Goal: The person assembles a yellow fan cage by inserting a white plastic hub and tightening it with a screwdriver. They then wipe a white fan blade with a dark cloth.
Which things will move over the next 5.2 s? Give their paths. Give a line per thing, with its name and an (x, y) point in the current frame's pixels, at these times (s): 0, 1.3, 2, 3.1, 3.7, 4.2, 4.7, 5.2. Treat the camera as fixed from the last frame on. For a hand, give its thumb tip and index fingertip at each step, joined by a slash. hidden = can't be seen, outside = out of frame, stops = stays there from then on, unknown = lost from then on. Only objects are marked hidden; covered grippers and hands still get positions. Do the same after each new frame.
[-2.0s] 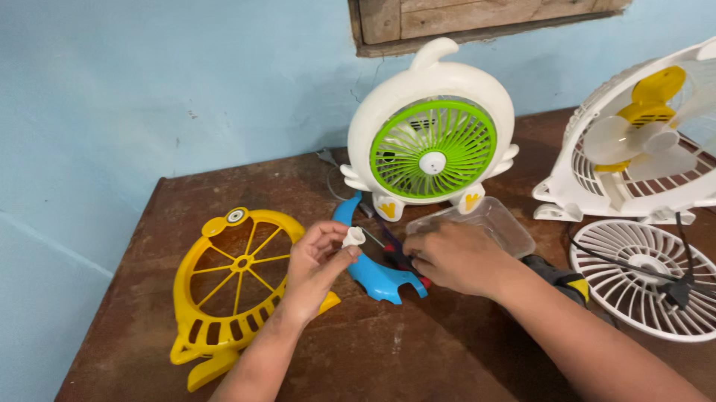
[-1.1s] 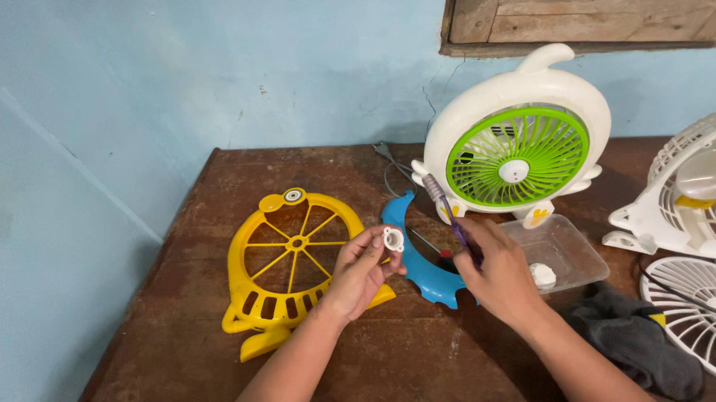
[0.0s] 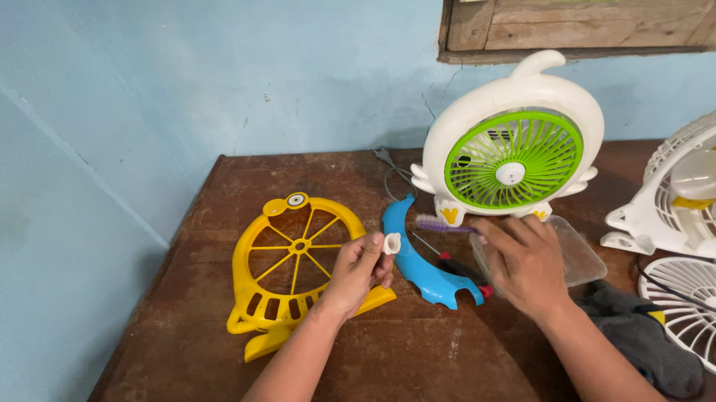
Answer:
purple toothbrush: (447, 228) (439, 242) (444, 239) (445, 236) (428, 248) (439, 242) (441, 232) (423, 248)
left hand: (377, 237)/(389, 259) (388, 252)/(391, 238) (383, 252)/(386, 237) (373, 240)/(383, 239) (385, 245)/(399, 247) (383, 246)/(395, 245) (387, 249)/(400, 249) (391, 249)/(399, 244)
right hand: (484, 243)/(475, 222) (465, 256)/(460, 238) (468, 252)/(466, 235) (472, 250)/(466, 232) (457, 260)/(453, 243) (463, 256)/(459, 237) (465, 252)/(463, 233) (456, 262)/(450, 243)

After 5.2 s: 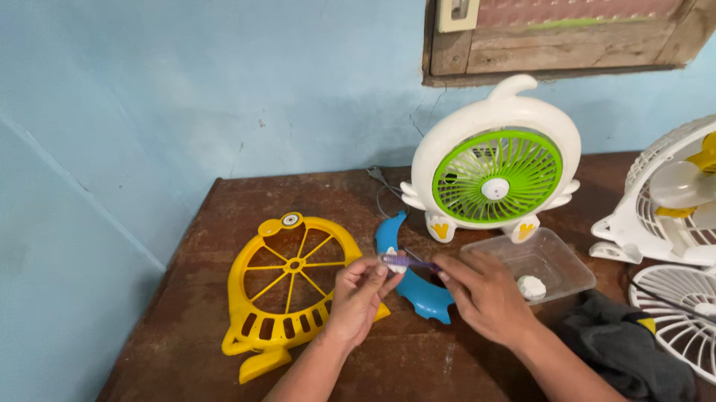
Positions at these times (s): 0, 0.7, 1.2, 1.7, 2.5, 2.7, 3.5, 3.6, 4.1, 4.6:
white plastic hub: (395, 262) (386, 253) (378, 253) (382, 258) (383, 270) (370, 272) (381, 256) stops
purple toothbrush: (413, 264) (427, 248) (404, 269) (416, 260) (411, 266) (428, 247) (422, 248) (418, 254) (410, 262) (412, 261)
left hand: (383, 266)/(390, 261) (387, 268)/(381, 261) (378, 267)/(373, 270) (377, 265)/(376, 253) (371, 267)/(377, 262) (362, 262)/(370, 262) (385, 265)/(381, 248) (387, 267)/(380, 249) (385, 263)/(378, 262) (390, 265)/(378, 255)
right hand: (446, 276)/(439, 257) (452, 270)/(449, 252) (435, 289)/(429, 269) (439, 279)/(436, 260) (441, 279)/(435, 261) (455, 265)/(450, 249) (448, 271)/(442, 253) (446, 273)/(441, 255) (442, 282)/(436, 263) (439, 281)/(434, 263)

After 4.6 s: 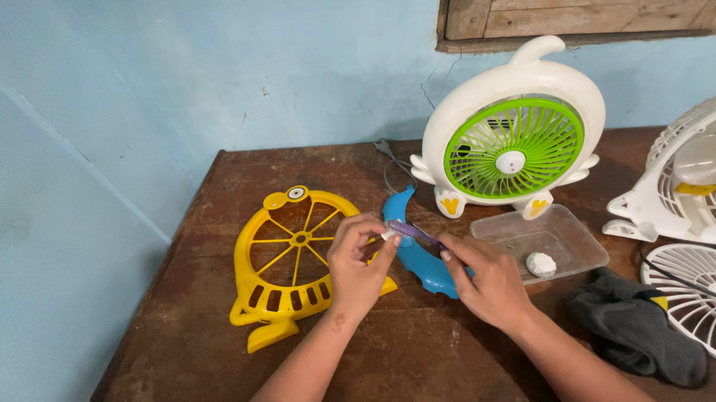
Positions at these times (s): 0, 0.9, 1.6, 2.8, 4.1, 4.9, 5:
purple toothbrush: (418, 234) (428, 243) (426, 244) (430, 233) (432, 236) (434, 233) (418, 243)
left hand: (396, 238)/(384, 228) (383, 241)/(388, 229) (387, 245)/(390, 230) (384, 238)/(384, 223) (380, 233)/(396, 228) (399, 246)/(388, 232) (401, 248)/(390, 234)
right hand: (446, 255)/(441, 237) (457, 257)/(451, 240) (457, 257)/(450, 241) (459, 248)/(454, 230) (460, 250)/(452, 230) (461, 248)/(455, 229) (452, 255)/(446, 237)

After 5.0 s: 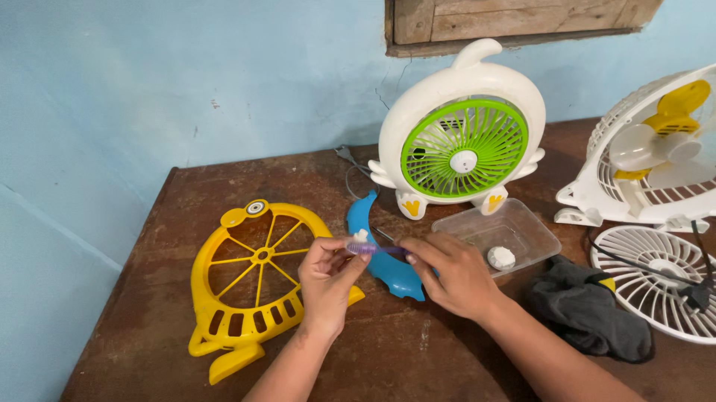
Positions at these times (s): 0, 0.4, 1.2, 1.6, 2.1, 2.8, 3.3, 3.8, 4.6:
white plastic hub: (360, 238) (354, 241) (349, 241) (350, 242) (347, 242) (346, 241) (347, 237) (355, 251) (364, 253)
purple toothbrush: (380, 249) (379, 247) (375, 247) (378, 237) (391, 236) (394, 233) (381, 246) (389, 239) (398, 232)
left hand: (364, 256)/(352, 242) (362, 254)/(347, 247) (361, 254)/(342, 247) (363, 250)/(346, 242) (360, 251)/(343, 245) (359, 250)/(341, 243) (350, 250)/(341, 234) (344, 248)/(352, 243) (374, 261)/(359, 241)
right hand: (414, 259)/(407, 241) (412, 259)/(405, 241) (407, 263)/(400, 243) (406, 254)/(400, 234) (419, 255)/(411, 232) (420, 251)/(413, 229) (414, 262)/(404, 242) (418, 254)/(410, 237) (429, 248)/(419, 231)

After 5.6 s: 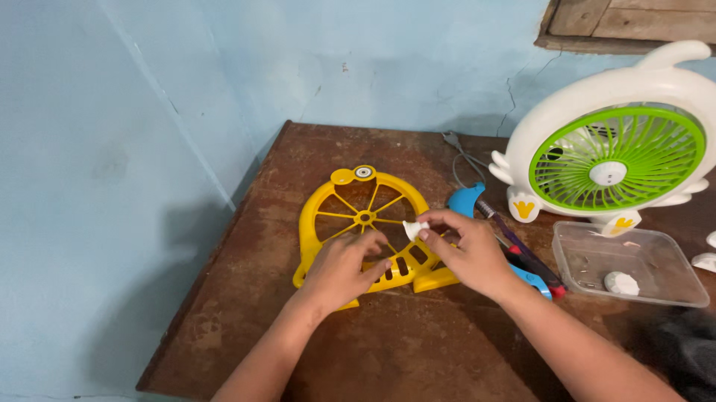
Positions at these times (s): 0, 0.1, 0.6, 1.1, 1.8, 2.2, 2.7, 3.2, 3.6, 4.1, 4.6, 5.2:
white plastic hub: (414, 229) (407, 226) (378, 243) (368, 247) (387, 249) (392, 251) stops
yellow fan cage: (366, 232) (362, 232) (375, 273) (375, 271) (387, 270) (391, 270) stops
red and black screwdriver: (524, 257) (524, 257) (524, 257) (524, 257) (524, 257) (524, 257) (524, 257) (524, 257) (524, 257) (537, 262) (533, 263) (557, 241)
left hand: (389, 264)/(383, 244) (378, 276)/(376, 265) (364, 275)/(366, 266) (350, 255)/(348, 245) (380, 248)/(384, 239) (389, 249)/(389, 242) (422, 248)/(424, 221) (527, 240)/(538, 239) (536, 230)/(526, 231) (531, 229)/(527, 226) (506, 248)/(529, 250) (523, 230)/(544, 213)
right hand: (424, 234)/(420, 221) (416, 230)/(412, 218) (385, 245)/(377, 232) (370, 253)/(363, 241) (390, 257)/(388, 244) (410, 269)/(409, 258) (475, 262)/(470, 249) (599, 257)/(598, 253) (601, 264)/(593, 261) (591, 259)/(584, 243) (597, 247)/(587, 228) (580, 252)/(572, 247)

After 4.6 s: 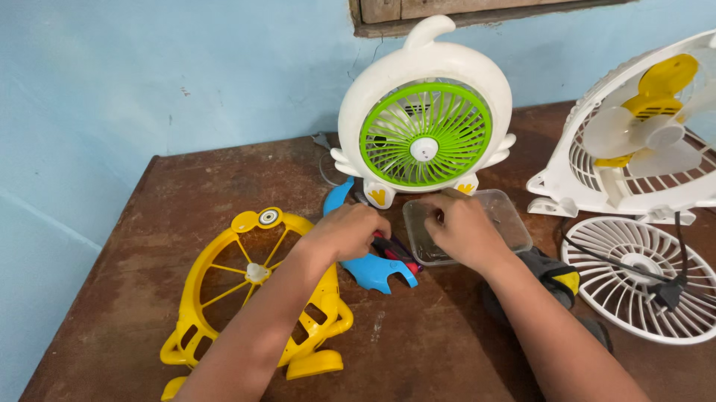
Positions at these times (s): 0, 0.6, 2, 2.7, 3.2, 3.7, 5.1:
red and black screwdriver: (389, 247) (382, 226) (329, 262) (334, 260) (336, 264) (337, 268) (345, 209)
small metal screw: hidden hidden (365, 251) (360, 252) (366, 256) (360, 261) (275, 213)
left hand: (363, 239)/(385, 235) (353, 223)/(366, 202) (308, 275)/(316, 255) (311, 276)/(318, 255) (316, 280)/(322, 260) (318, 283)/(323, 262) (224, 220)/(221, 197)
right hand: (432, 219)/(425, 203) (402, 231)/(397, 228) (373, 251)/(368, 241) (369, 255)/(360, 247) (368, 262)/(361, 254) (366, 267)/(359, 256) (362, 214)/(359, 200)

